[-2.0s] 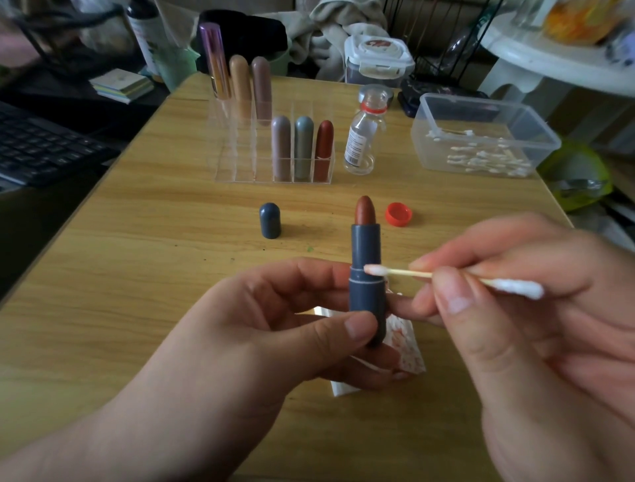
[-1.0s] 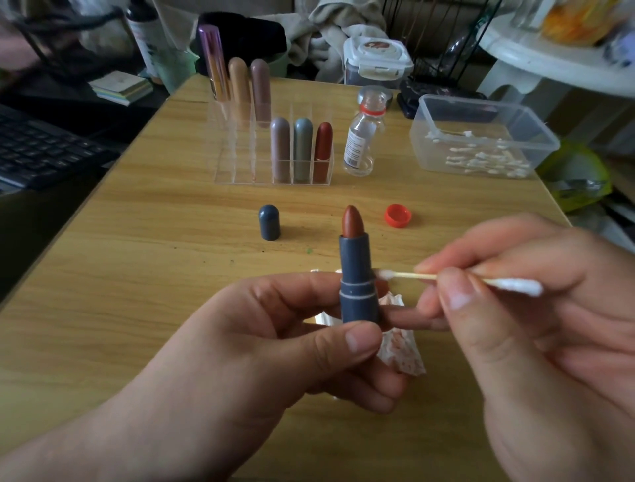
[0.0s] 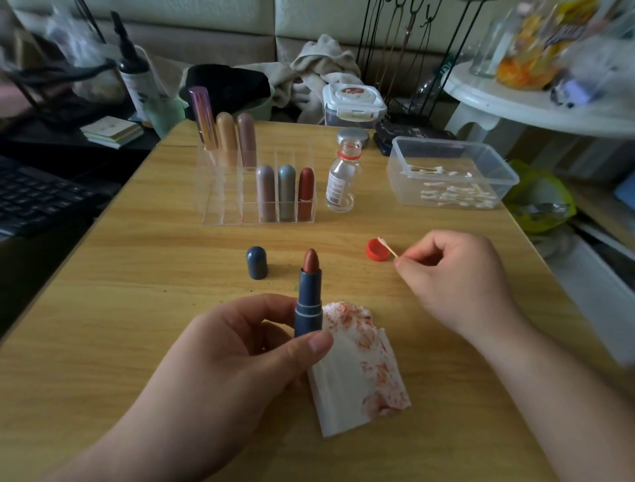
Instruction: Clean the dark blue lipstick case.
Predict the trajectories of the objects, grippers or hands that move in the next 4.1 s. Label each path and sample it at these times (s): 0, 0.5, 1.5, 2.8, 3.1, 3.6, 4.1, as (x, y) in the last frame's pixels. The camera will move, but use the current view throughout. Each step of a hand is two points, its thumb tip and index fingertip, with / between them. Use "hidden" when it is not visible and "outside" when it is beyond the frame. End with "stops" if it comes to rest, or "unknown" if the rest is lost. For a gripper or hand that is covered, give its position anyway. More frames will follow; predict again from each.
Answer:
dark blue lipstick tube: (309, 307) (306, 306) (303, 306) (310, 311) (320, 310) (326, 308) (347, 338)
cotton swab: (395, 254) (395, 259) (386, 257) (387, 267) stops
stained white tissue: (355, 368) (355, 368) (355, 368) (384, 366) (385, 341) (353, 385) (359, 395)
left hand: (345, 343)/(334, 304) (340, 345)/(335, 299) (327, 347)/(324, 321) (347, 364)/(327, 337) (355, 368)/(352, 336) (355, 376)/(350, 358) (369, 394)/(353, 372)
right hand: (399, 260)/(401, 265) (400, 267)/(404, 275) (386, 258)/(408, 260) (363, 314)/(348, 314) (365, 286)/(378, 309) (406, 325)/(342, 341) (354, 370)/(342, 358)

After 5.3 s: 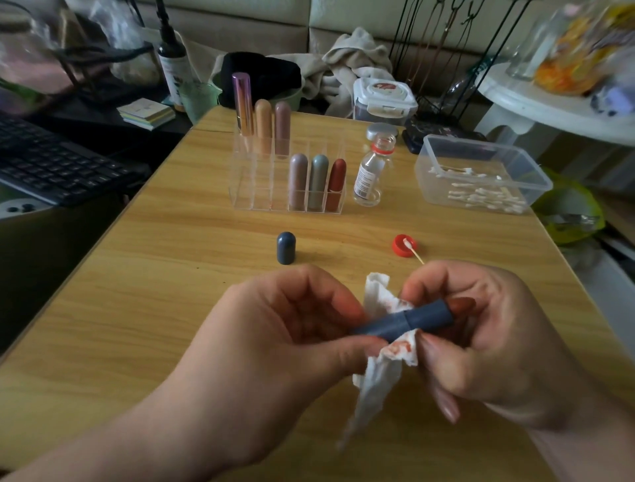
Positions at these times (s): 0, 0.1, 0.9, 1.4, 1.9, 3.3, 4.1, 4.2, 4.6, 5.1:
dark blue lipstick tube: (410, 321) (407, 321) (416, 327) (409, 330) (405, 328) (390, 336) (368, 307) (369, 295) (327, 225) (334, 239)
stained white tissue: (382, 363) (386, 363) (388, 375) (383, 373) (392, 360) (385, 361) (363, 359) (371, 347) (389, 325) (390, 326)
left hand: (398, 373)/(368, 320) (393, 371)/(371, 323) (395, 334)/(372, 312) (394, 353)/(377, 301) (384, 359)/(371, 277) (377, 362)/(371, 250) (373, 341)/(357, 253) (377, 334)/(352, 245) (340, 258)/(305, 156) (339, 263)/(320, 181)
right hand: (413, 362)/(396, 321) (412, 361)/(397, 322) (414, 366)/(405, 328) (406, 370)/(401, 335) (416, 361)/(414, 326) (409, 364)/(406, 335) (363, 351)/(354, 322) (391, 347)/(374, 321) (408, 333)/(394, 322) (411, 337)/(400, 331)

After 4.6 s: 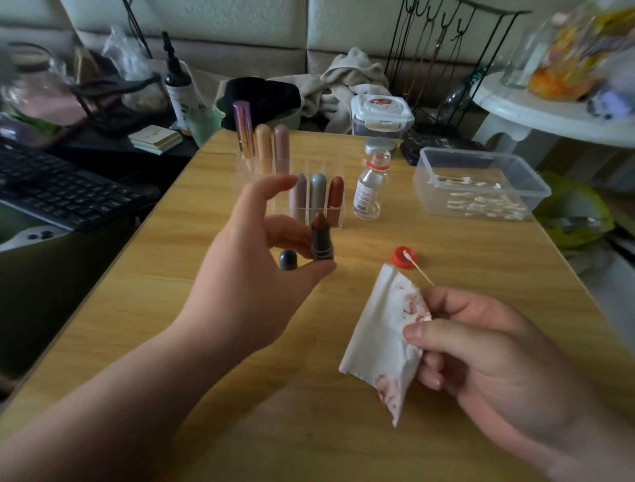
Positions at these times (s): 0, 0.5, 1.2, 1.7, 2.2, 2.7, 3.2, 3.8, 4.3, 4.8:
dark blue lipstick tube: (321, 244) (332, 255) stops
dark blue lipstick cap: (288, 260) (288, 260) (290, 264) (351, 419) (364, 424) (375, 429) (353, 385) (330, 335) (364, 337) (356, 342)
stained white tissue: (387, 338) (388, 340) (388, 342) (379, 352) (386, 386) (435, 449) (429, 372) (426, 339) (411, 365) (383, 370)
left hand: (339, 274)/(301, 179) (340, 277)/(318, 200) (316, 276)/(303, 215) (373, 446)/(402, 296) (376, 432)/(394, 298) (417, 424)/(417, 371) (391, 360)/(375, 376) (347, 315)/(341, 325) (369, 350)/(380, 338) (362, 331)/(352, 342)
right hand: (406, 346)/(393, 335) (410, 349)/(400, 344) (414, 349)/(398, 341) (387, 327)/(376, 349) (389, 382)/(434, 417) (403, 408)/(424, 412) (416, 341)/(410, 332) (399, 312)/(407, 318) (394, 326)/(392, 330) (401, 350)/(385, 330)

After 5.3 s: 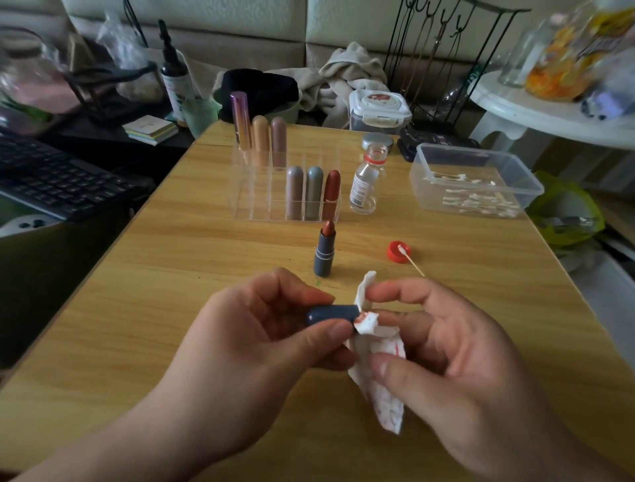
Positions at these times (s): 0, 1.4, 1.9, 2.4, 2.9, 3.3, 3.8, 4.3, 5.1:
dark blue lipstick tube: (324, 251) (324, 251) (324, 251) (324, 251) (324, 251) (324, 251) (324, 251) (324, 251) (351, 270)
dark blue lipstick cap: (332, 315) (343, 339) (348, 334) (337, 320) (345, 300) (329, 297) (308, 309) (270, 260) (281, 294)
stained white tissue: (378, 356) (404, 350) (426, 382) (397, 368) (436, 389) (397, 355) (382, 400) (370, 390) (370, 390)
left hand: (355, 341)/(327, 314) (367, 296)/(352, 400) (379, 351)/(352, 318) (360, 316)/(339, 312) (352, 318)/(350, 265) (344, 323)/(335, 290) (325, 337)/(328, 301) (265, 244)/(278, 236) (306, 267)/(309, 266)
right hand: (370, 364)/(365, 300) (372, 359)/(372, 280) (377, 368)/(365, 262) (361, 342)/(365, 251) (413, 336)/(360, 295) (395, 315)/(391, 280) (372, 351)/(359, 324) (330, 275)/(341, 235) (342, 303)/(336, 318)

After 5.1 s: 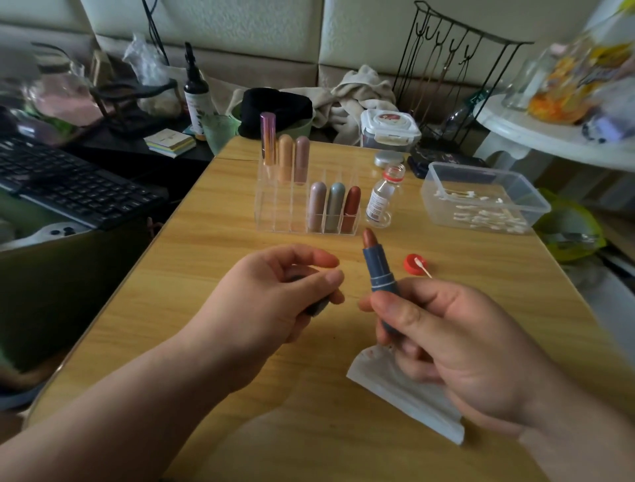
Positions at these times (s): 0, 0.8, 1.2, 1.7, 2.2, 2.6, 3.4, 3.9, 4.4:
dark blue lipstick tube: (382, 280) (369, 306) (375, 310) (369, 315) (365, 312) (377, 293) (378, 318) (379, 330) (376, 332)
dark blue lipstick cap: (315, 302) (312, 293) (312, 294) (311, 291) (311, 291) (326, 270) (355, 286) (364, 277) (363, 272)
left hand: (340, 277)/(338, 276) (374, 291)/(380, 293) (388, 306)/(378, 304) (381, 283)/(360, 324) (381, 284)/(356, 321) (328, 265)/(332, 253) (346, 270)/(361, 271) (349, 280)/(365, 265) (364, 301)/(375, 254)
right hand: (378, 311)/(367, 325) (377, 325)/(364, 352) (347, 344)/(375, 342) (369, 330)/(336, 346) (362, 328)/(345, 353) (375, 309)/(374, 345) (361, 334)/(364, 335) (381, 313)/(352, 335) (377, 319)/(352, 329)

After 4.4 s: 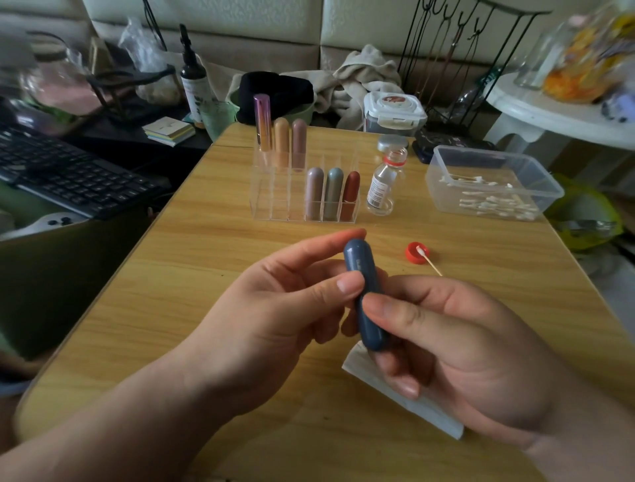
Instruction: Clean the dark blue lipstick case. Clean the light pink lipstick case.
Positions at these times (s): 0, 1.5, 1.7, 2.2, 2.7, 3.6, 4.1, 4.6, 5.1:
dark blue lipstick tube: (372, 323) (296, 206) stops
dark blue lipstick cap: (359, 261) (297, 178) stops
light pink lipstick tube: (299, 157) (299, 157) (299, 157) (304, 109) (353, 283) (339, 267) (341, 267) (338, 265) (350, 266)
light pink lipstick cap: (299, 130) (299, 130) (296, 131) (316, 75) (375, 251) (432, 257) (404, 272) (404, 264) (376, 273)
left hand: (356, 290)/(370, 242) (269, 226)/(272, 235) (269, 227)/(272, 236) (275, 228)/(275, 233) (368, 300)/(343, 291) (356, 283)/(345, 270) (359, 285)/(345, 265) (361, 278)/(347, 262) (374, 288)/(357, 287)
right hand: (369, 310)/(345, 320) (293, 139)/(302, 120) (295, 124)/(306, 103) (319, 74)/(311, 40) (373, 263)/(363, 233) (463, 287)/(447, 249) (408, 290)/(415, 264) (391, 281)/(405, 247) (381, 283)/(368, 254)

